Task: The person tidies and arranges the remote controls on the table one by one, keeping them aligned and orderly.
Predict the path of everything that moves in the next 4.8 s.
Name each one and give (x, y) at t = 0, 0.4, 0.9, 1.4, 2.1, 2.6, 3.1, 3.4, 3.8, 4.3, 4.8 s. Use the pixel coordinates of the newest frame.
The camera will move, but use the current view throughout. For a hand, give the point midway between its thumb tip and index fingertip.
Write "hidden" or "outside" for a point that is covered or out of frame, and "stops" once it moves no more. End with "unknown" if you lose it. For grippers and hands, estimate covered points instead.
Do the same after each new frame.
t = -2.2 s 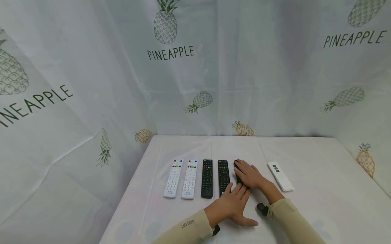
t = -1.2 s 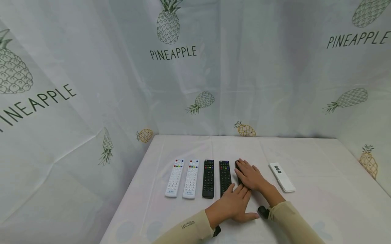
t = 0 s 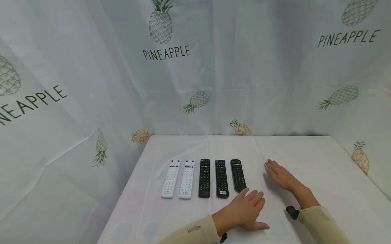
slim white remote with few dark buttons: hidden hidden (267, 177) (263, 178) (260, 176) (255, 177) (253, 176) (252, 175) stops
left hand: (271, 218) (278, 221) (287, 212) (286, 211) (282, 210) (278, 208) (276, 206) (275, 204) stops
right hand: (270, 167) (269, 165) (268, 165) (264, 168) (264, 170) (257, 170) (254, 169) (253, 167) stops

